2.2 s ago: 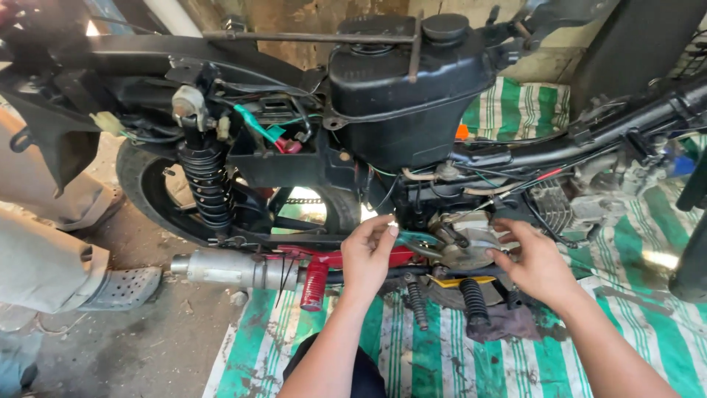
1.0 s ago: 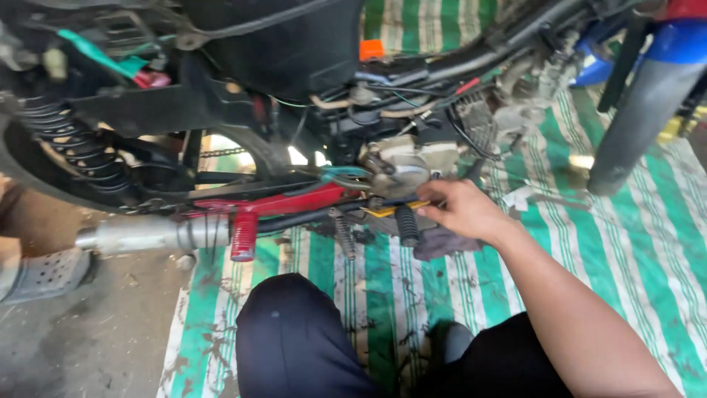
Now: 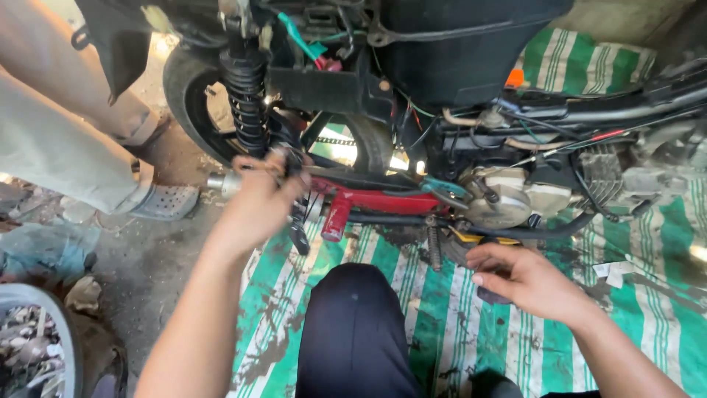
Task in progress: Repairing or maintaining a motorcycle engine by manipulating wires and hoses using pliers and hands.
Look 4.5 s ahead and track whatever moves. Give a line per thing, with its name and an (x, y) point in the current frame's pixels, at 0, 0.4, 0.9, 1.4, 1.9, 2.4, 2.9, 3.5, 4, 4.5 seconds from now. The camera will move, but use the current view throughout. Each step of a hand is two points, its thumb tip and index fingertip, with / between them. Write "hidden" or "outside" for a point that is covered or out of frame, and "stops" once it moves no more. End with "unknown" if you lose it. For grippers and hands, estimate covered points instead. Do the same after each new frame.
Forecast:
keychain with black coiled cord, rings and clip: (289, 182) (216, 18) outside outside outside outside outside outside hidden hidden
left hand: (301, 180)/(305, 166) (211, 9)/outside outside outside outside outside outside outside unknown
right hand: (482, 279)/(469, 262) (489, 286)/(477, 275) (492, 286)/(485, 278) (497, 294)/(490, 284) (520, 262)/(515, 226) outside outside unknown

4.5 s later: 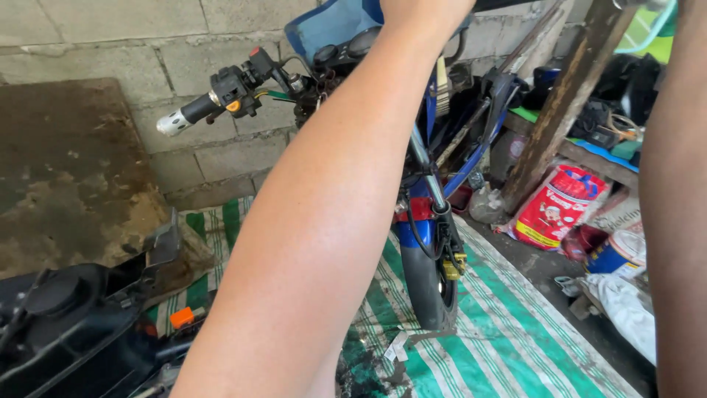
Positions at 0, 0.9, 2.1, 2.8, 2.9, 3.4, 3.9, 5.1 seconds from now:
keychain with black coiled cord, rings and clip: hidden hidden (425, 328) (392, 377) (380, 390) outside outside outside
left hand: (456, 67)/(437, 63) (401, 184)/(408, 180) outside/(390, 350) outside/(390, 376) outside/(383, 379) outside/(366, 367) outside/(379, 391) outside/(405, 368)
right hand: outside/(681, 10) (456, 120)/(445, 111) (452, 290)/(409, 256) (434, 330)/(416, 288) (430, 344)/(414, 304) outside/(376, 371) outside outside/(379, 389)

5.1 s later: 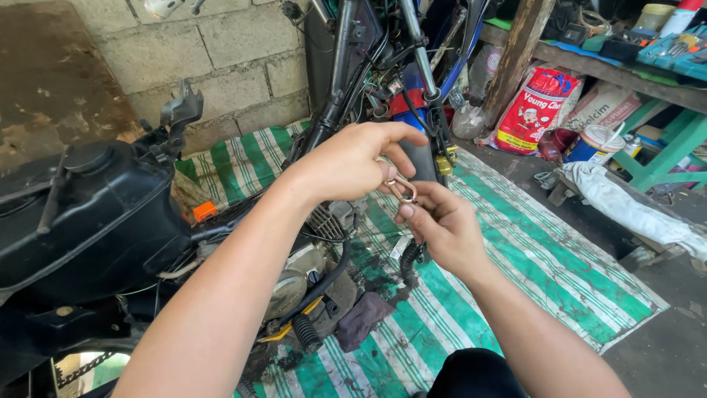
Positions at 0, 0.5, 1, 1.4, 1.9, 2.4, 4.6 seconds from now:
keychain with black coiled cord, rings and clip: (409, 221) (402, 223) (446, 144) (482, 60) outside outside hidden
left hand: (389, 170)/(423, 144) (386, 180)/(391, 161) (450, 125)/(443, 124) (488, 16)/(490, 19) outside outside (518, 86)/(508, 98)
right hand: (406, 208)/(402, 187) (413, 195)/(411, 177) (452, 129)/(446, 131) (485, 56)/(474, 55) outside outside outside

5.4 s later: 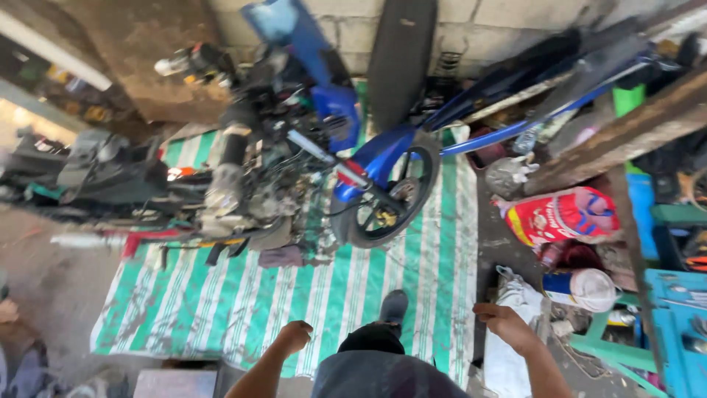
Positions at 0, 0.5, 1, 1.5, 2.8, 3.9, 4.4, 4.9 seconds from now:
left hand: (305, 340)/(314, 332) (289, 306)/(291, 306) (267, 330)/(271, 329) (258, 325)/(262, 317) (219, 347)/(224, 341) (222, 345)/(228, 336) (222, 326)/(228, 320) (196, 333)/(204, 324)
right hand: (494, 325)/(473, 310) (412, 364)/(411, 354) (359, 336)/(362, 328) (318, 353)/(317, 345) (249, 312)/(242, 301) (273, 298)/(265, 284) (252, 294)/(248, 289) (254, 320)/(253, 314)

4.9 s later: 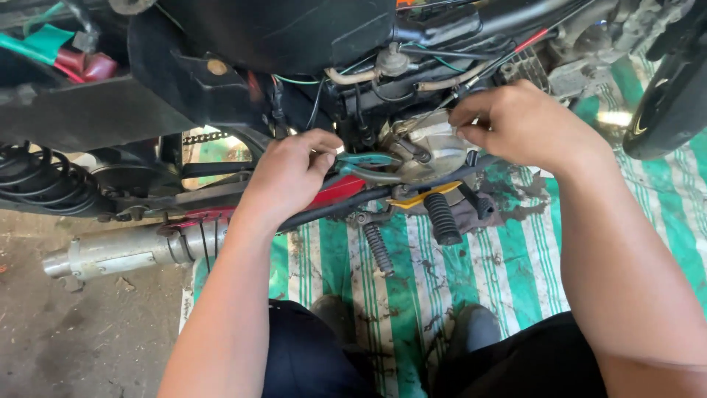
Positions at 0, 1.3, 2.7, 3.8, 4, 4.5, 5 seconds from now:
pliers with teal and grey handles: (365, 166) (427, 198) (431, 212) (398, 178) (379, 178) (362, 142) (368, 159)
left hand: (326, 159)/(336, 146) (401, 223)/(419, 186) (404, 234)/(425, 191) (376, 201)/(386, 163) (358, 195)/(368, 159) (348, 171)/(346, 131) (351, 182)/(356, 145)
right hand: (470, 133)/(460, 125) (449, 129)/(440, 77) (444, 145)/(447, 111) (454, 126)/(449, 112) (452, 127)/(447, 114) (450, 139)/(441, 131) (455, 111)/(457, 75)

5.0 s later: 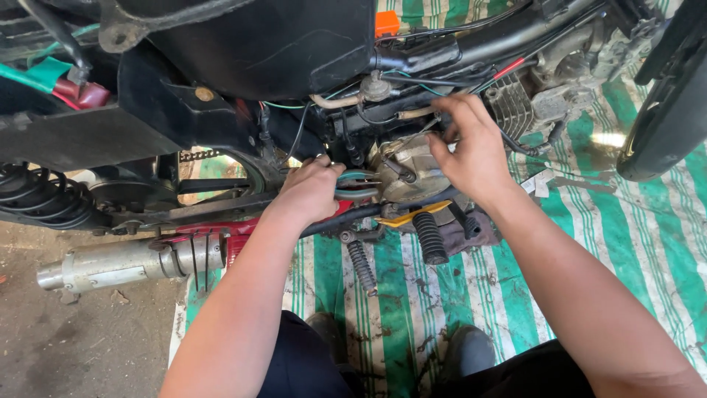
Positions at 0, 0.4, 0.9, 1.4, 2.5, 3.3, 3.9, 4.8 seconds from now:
pliers with teal and grey handles: (351, 184) (354, 176) (358, 173) (359, 170) (331, 179) stops
beige rubber fuel hose: (420, 112) (443, 112) (488, 96) (474, 103) (461, 98) stops
left hand: (336, 205)/(342, 169) (342, 201)/(342, 168) (344, 209)/(344, 166) (358, 187)/(351, 157) (399, 154)/(399, 148) (402, 148)/(412, 153) (418, 149)/(426, 145) (425, 153)/(428, 164)
right hand: (433, 138)/(433, 104) (434, 120)/(435, 110) (480, 102)/(473, 95) (468, 110)/(458, 103) (431, 136)/(421, 134) (430, 140)/(429, 136) (439, 140)/(437, 132) (439, 137)/(444, 136)

